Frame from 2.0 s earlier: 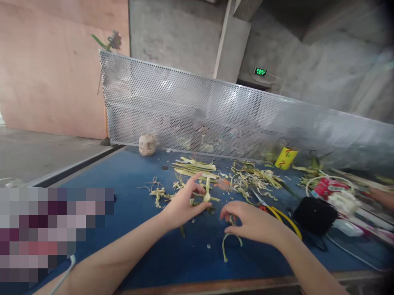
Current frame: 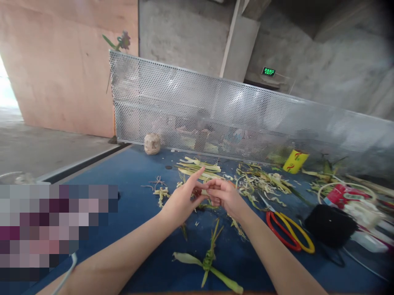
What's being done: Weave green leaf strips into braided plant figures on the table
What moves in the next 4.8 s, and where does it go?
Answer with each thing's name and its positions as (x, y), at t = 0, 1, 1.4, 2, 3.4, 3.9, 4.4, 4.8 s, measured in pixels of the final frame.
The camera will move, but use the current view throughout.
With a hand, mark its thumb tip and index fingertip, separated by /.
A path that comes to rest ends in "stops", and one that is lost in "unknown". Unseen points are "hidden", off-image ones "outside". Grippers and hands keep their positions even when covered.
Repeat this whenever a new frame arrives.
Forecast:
left hand: (204, 195)/(204, 168) (203, 196)/(205, 173) (206, 200)/(212, 180) (207, 201)/(216, 180) (203, 195)/(208, 173) (203, 195)/(207, 174) (204, 196)/(205, 168) (203, 198)/(209, 172)
right hand: (206, 189)/(206, 187) (205, 191)/(207, 194) (207, 195)/(211, 198) (210, 197)/(211, 201) (206, 189)/(207, 195) (203, 192)/(204, 199) (204, 195)/(208, 199) (205, 196)/(209, 196)

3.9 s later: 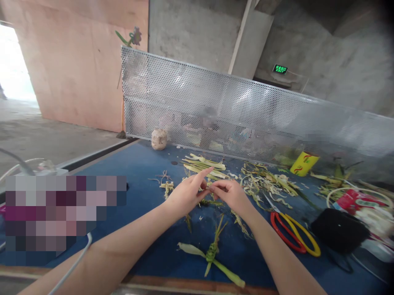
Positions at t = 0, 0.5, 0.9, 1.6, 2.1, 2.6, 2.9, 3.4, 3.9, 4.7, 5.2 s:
left hand: (208, 191)/(213, 170) (209, 192)/(212, 164) (208, 193)/(215, 168) (207, 191)/(212, 168) (210, 195)/(220, 176) (214, 199)/(221, 176) (209, 191)/(218, 169) (208, 188)/(209, 162) (210, 187)/(203, 160) (213, 188)/(204, 162) (208, 189)/(210, 162)
right hand: (209, 187)/(209, 194) (209, 190)/(213, 195) (210, 192)/(214, 192) (210, 191)/(212, 190) (212, 191)/(216, 194) (216, 199)/(216, 197) (212, 189)/(213, 189) (212, 186)/(214, 188) (210, 191)/(210, 189) (215, 189)/(210, 191) (214, 192)/(212, 196)

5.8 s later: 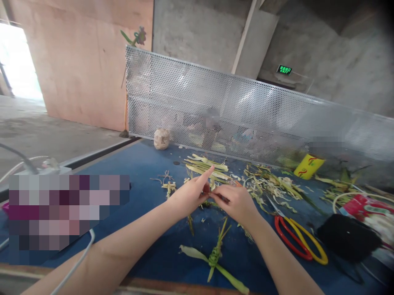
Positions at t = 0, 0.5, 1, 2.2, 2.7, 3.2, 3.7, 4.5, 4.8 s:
left hand: (207, 196)/(214, 167) (207, 195)/(214, 167) (207, 197)/(215, 169) (208, 195)/(218, 170) (209, 195)/(218, 169) (212, 194)/(220, 170) (210, 192)/(220, 170) (207, 194)/(218, 173) (209, 194)/(221, 174)
right hand: (212, 195)/(212, 198) (214, 196)/(214, 196) (214, 196)/(213, 196) (215, 197)/(216, 198) (215, 196)/(218, 197) (215, 196)/(219, 195) (218, 193)/(220, 195) (215, 196)/(215, 196) (216, 196)/(215, 196)

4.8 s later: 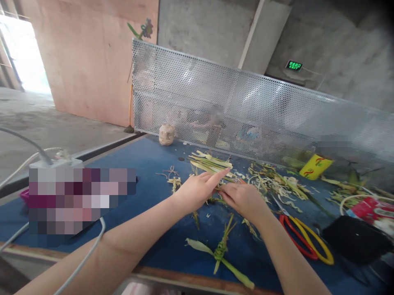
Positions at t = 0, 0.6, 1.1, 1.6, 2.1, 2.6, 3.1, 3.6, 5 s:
left hand: (214, 189)/(227, 170) (213, 190)/(226, 169) (214, 193)/(226, 171) (214, 193)/(227, 173) (212, 192)/(223, 173) (215, 196)/(228, 177) (214, 197)/(229, 181) (212, 192)/(221, 168) (219, 191)/(214, 168)

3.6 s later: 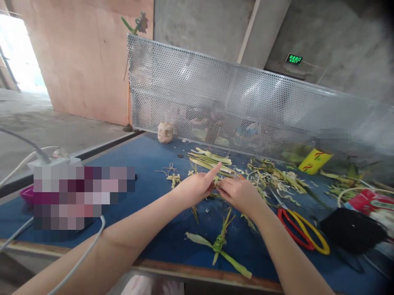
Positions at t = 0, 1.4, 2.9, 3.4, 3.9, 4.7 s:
thin pale leaf strip: (217, 183) (215, 183) (205, 170) (211, 163) (213, 165) (215, 169)
red and yellow scissors: (297, 225) (297, 225) (292, 218) (269, 198) (240, 215) (237, 213)
left hand: (211, 188)/(220, 164) (217, 187)/(213, 165) (210, 171)/(196, 157) (207, 167)/(197, 159) (207, 165)/(203, 154) (210, 169)/(206, 157)
right hand: (219, 189)/(218, 189) (219, 186)/(218, 185) (298, 216)/(300, 208) (261, 194)/(263, 193) (230, 207)/(237, 210) (227, 205)/(236, 204)

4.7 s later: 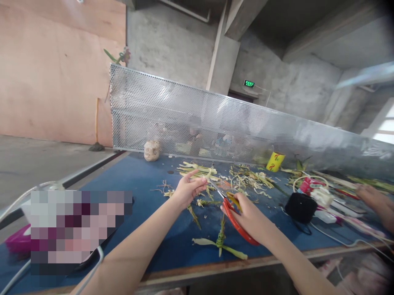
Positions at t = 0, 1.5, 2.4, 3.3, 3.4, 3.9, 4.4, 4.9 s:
braided green leaf figure: (220, 240) (220, 240) (220, 240) (220, 240) (220, 240) (221, 240) (217, 206) (207, 183)
thin pale leaf strip: (208, 179) (212, 182) (210, 187) (202, 183) (201, 183) (220, 174) (221, 171) (215, 180)
red and yellow scissors: (232, 208) (238, 218) (249, 208) (258, 208) stops
left hand: (205, 179)/(199, 170) (212, 186)/(205, 173) (211, 184)/(205, 172) (203, 180)/(197, 174) (202, 180)/(197, 174) (221, 222)/(248, 210) (210, 197)/(219, 174) (208, 189)/(206, 176)
right hand: (223, 205)/(229, 204) (229, 214)/(239, 221) (245, 205)/(253, 208) (204, 183)/(201, 183) (204, 183)/(200, 184) (223, 176)/(221, 178) (223, 172)/(221, 173) (217, 184)/(216, 186)

